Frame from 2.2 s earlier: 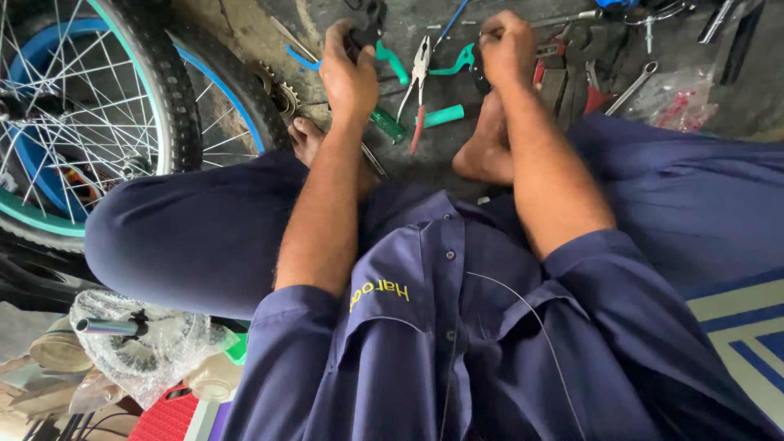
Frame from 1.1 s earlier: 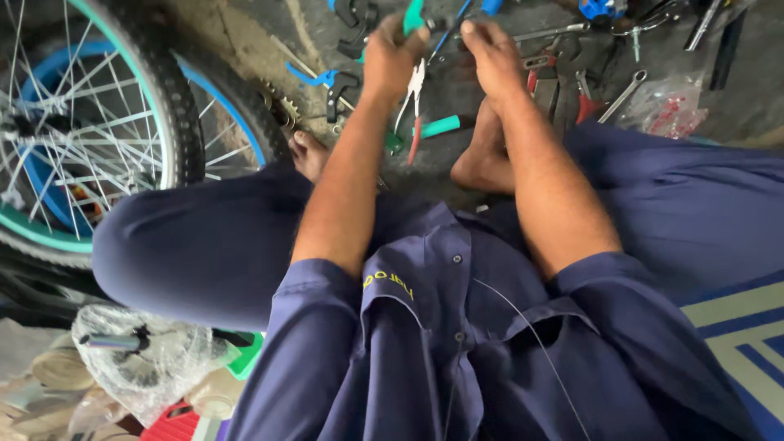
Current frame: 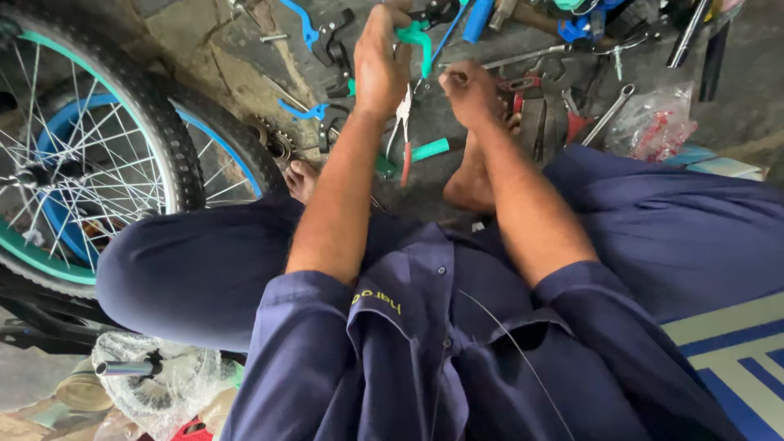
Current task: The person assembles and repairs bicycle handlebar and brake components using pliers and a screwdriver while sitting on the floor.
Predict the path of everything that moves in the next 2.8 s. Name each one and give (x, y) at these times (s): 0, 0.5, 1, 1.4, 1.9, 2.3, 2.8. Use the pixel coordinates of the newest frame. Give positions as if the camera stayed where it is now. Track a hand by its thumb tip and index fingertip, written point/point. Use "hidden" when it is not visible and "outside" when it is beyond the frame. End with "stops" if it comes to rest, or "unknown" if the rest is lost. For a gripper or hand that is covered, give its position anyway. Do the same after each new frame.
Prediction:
teal brake lever with black clamp: (416, 33) (372, 33) (298, 103) (295, 99) (302, 108) (314, 108) (286, 88)
small silver bolt: hidden hidden (415, 84) (344, 142) (338, 150) (350, 148) hidden
left hand: (404, 46)/(400, 24) (374, 59)/(358, 28) (228, 56)/(312, 94) (228, 48)/(315, 90) (257, 62)/(322, 101) (288, 63)/(335, 103) (268, 58)/(303, 83)
right hand: (443, 77)/(445, 79) (426, 59)/(428, 52) (396, 44)/(398, 38) (350, 138)/(353, 132) (341, 151)/(345, 140) (349, 134)/(373, 142) (452, 46)/(454, 61)

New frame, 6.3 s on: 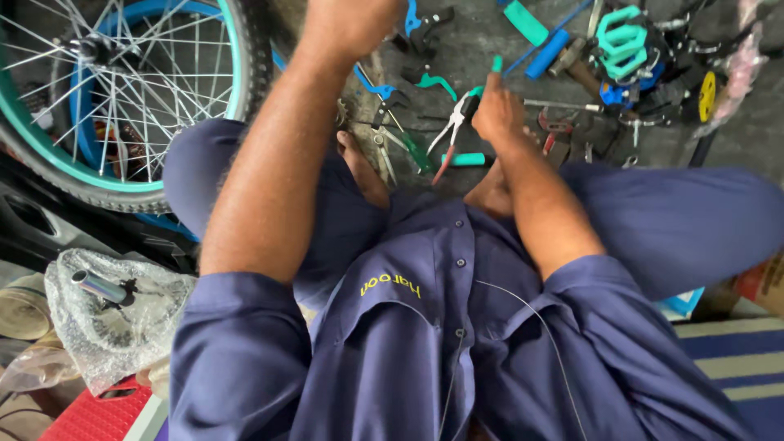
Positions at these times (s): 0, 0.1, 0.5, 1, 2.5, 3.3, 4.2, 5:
teal brake lever with black clamp: (477, 94) (479, 98) outside outside hidden (482, 133) (498, 143) (495, 138)
black handlebar with pink wrapping: hidden hidden outside (479, 22) hidden (446, 28) (435, 63) (425, 54)
teal rubber handlebar grip: (526, 22) (526, 22) (526, 22) (526, 22) (526, 22) (521, 55) (741, 91) (575, 97)
right hand: (481, 113)/(494, 83) (481, 108)/(500, 84) (580, 17)/outside (602, 30)/outside (541, 48)/(558, 45) (497, 60)/(531, 21) (625, 54)/outside (503, 93)/outside

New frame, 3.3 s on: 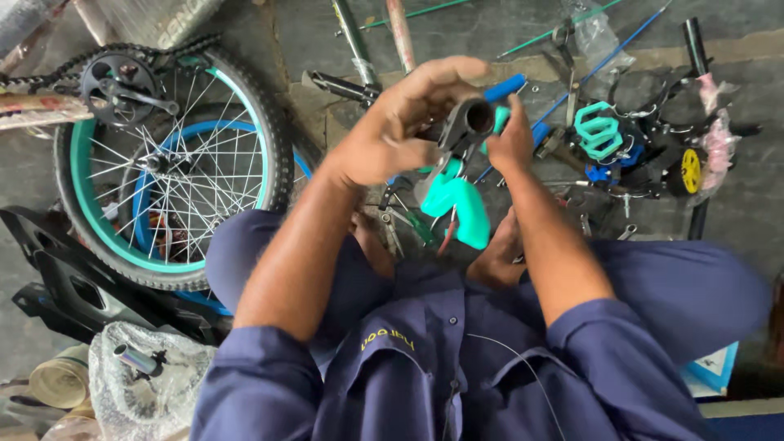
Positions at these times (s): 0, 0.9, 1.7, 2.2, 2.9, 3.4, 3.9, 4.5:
teal brake lever with black clamp: (448, 186) (464, 194) (463, 190) (456, 186) (475, 156) (459, 117) (462, 140) (457, 144)
red-handled pliers: (448, 228) (448, 228) (448, 228) (448, 228) (438, 218) (527, 143) (521, 200) (616, 166)
black handlebar with pink wrapping: (410, 108) (405, 133) (398, 127) (394, 128) (402, 104) (404, 97) (411, 102) (412, 97)
teal rubber handlebar grip: (499, 120) (554, 128) (493, 141) (499, 142) (522, 78) (510, 72) (529, 92) (530, 93)
left hand: (445, 148)/(477, 66) (498, 158)/(498, 123) (464, 157)/(489, 116) (454, 112)/(460, 123) (490, 188)/(475, 67) (473, 136)/(478, 55) (469, 153)/(478, 74) (465, 155)/(479, 81)
right hand: (483, 125)/(508, 92) (541, 121)/(613, 46) (442, 155)/(445, 77) unknown

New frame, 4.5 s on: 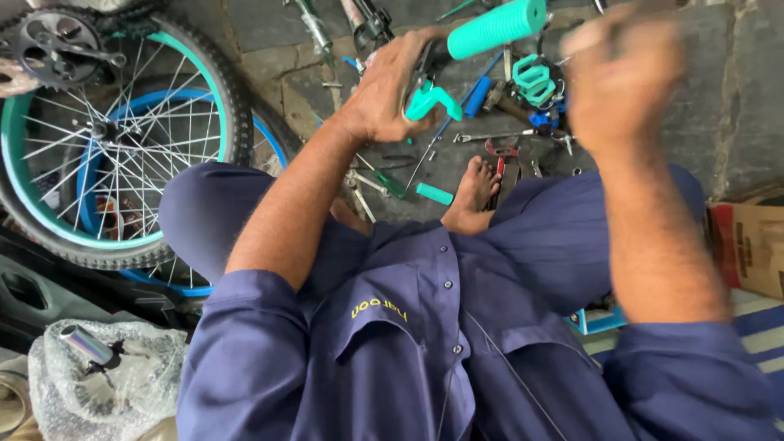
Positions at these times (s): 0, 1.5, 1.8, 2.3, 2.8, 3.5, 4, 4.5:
teal brake lever with black clamp: (425, 99) (425, 99) (428, 97) (425, 109) (421, 75) hidden hidden hidden
red-handled pliers: (600, 34) (492, 30) (437, 76) (533, 32) (524, 50) (426, 150) stops
black handlebar with pink wrapping: (376, 51) (369, 61) (374, 61) (372, 58) (372, 47) (394, 100) (434, 97) (415, 50)
teal rubber handlebar grip: (496, 28) (464, 40) (474, 36) (475, 46) (459, 25) (351, 32) hidden hidden
left hand: (434, 111)/(442, 30) (435, 110)/(435, 30) (436, 109)/(432, 29) (432, 117)/(433, 35) (428, 100)/(423, 20) (383, 26)/(389, 26) (387, 65)/(382, 66) (383, 57)/(377, 44)
right hand: (597, 39)/outside (540, 51)/(554, 17) (472, 116)/(489, 103) (550, 49)/(572, 13) (494, 84)/(528, 60) (401, 163)/(413, 149) (431, 137)/(433, 127) (448, 78)/(448, 99)

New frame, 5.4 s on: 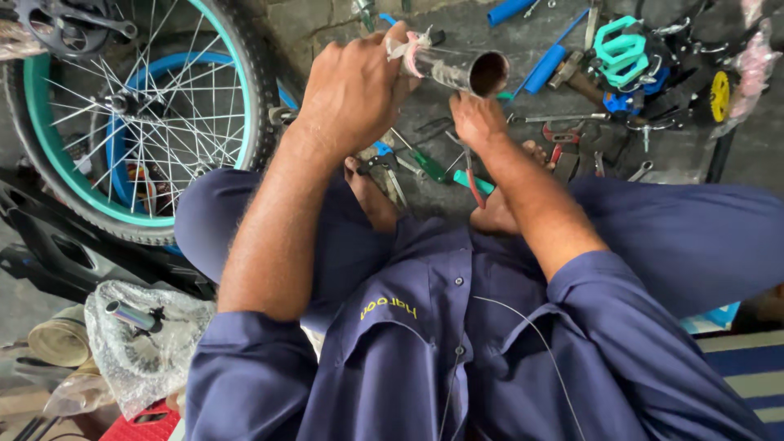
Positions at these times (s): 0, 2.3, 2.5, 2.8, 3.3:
teal brake lever with black clamp: (501, 96) hidden hidden outside outside
red-handled pliers: (469, 165) (469, 165) (430, 180) (437, 172) hidden
black handlebar with pink wrapping: (419, 55) hidden (321, 107) (360, 48) (370, 37)

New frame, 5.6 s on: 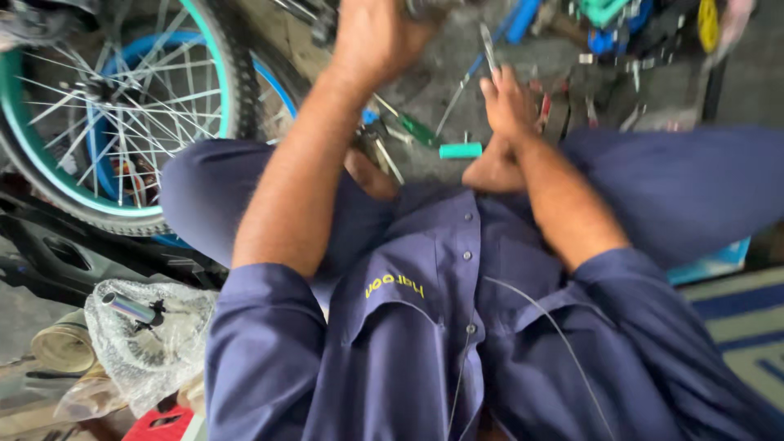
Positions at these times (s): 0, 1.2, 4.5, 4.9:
red-handled pliers: (490, 55) (468, 91) stops
black handlebar with pink wrapping: (349, 18) (361, 23) (376, 44) outside
teal rubber handlebar grip: (461, 151) outside (463, 47) hidden
left hand: (429, 17)/(412, 2) (483, 3)/outside (489, 40)/outside outside
right hand: (480, 77)/(495, 70) outside unknown

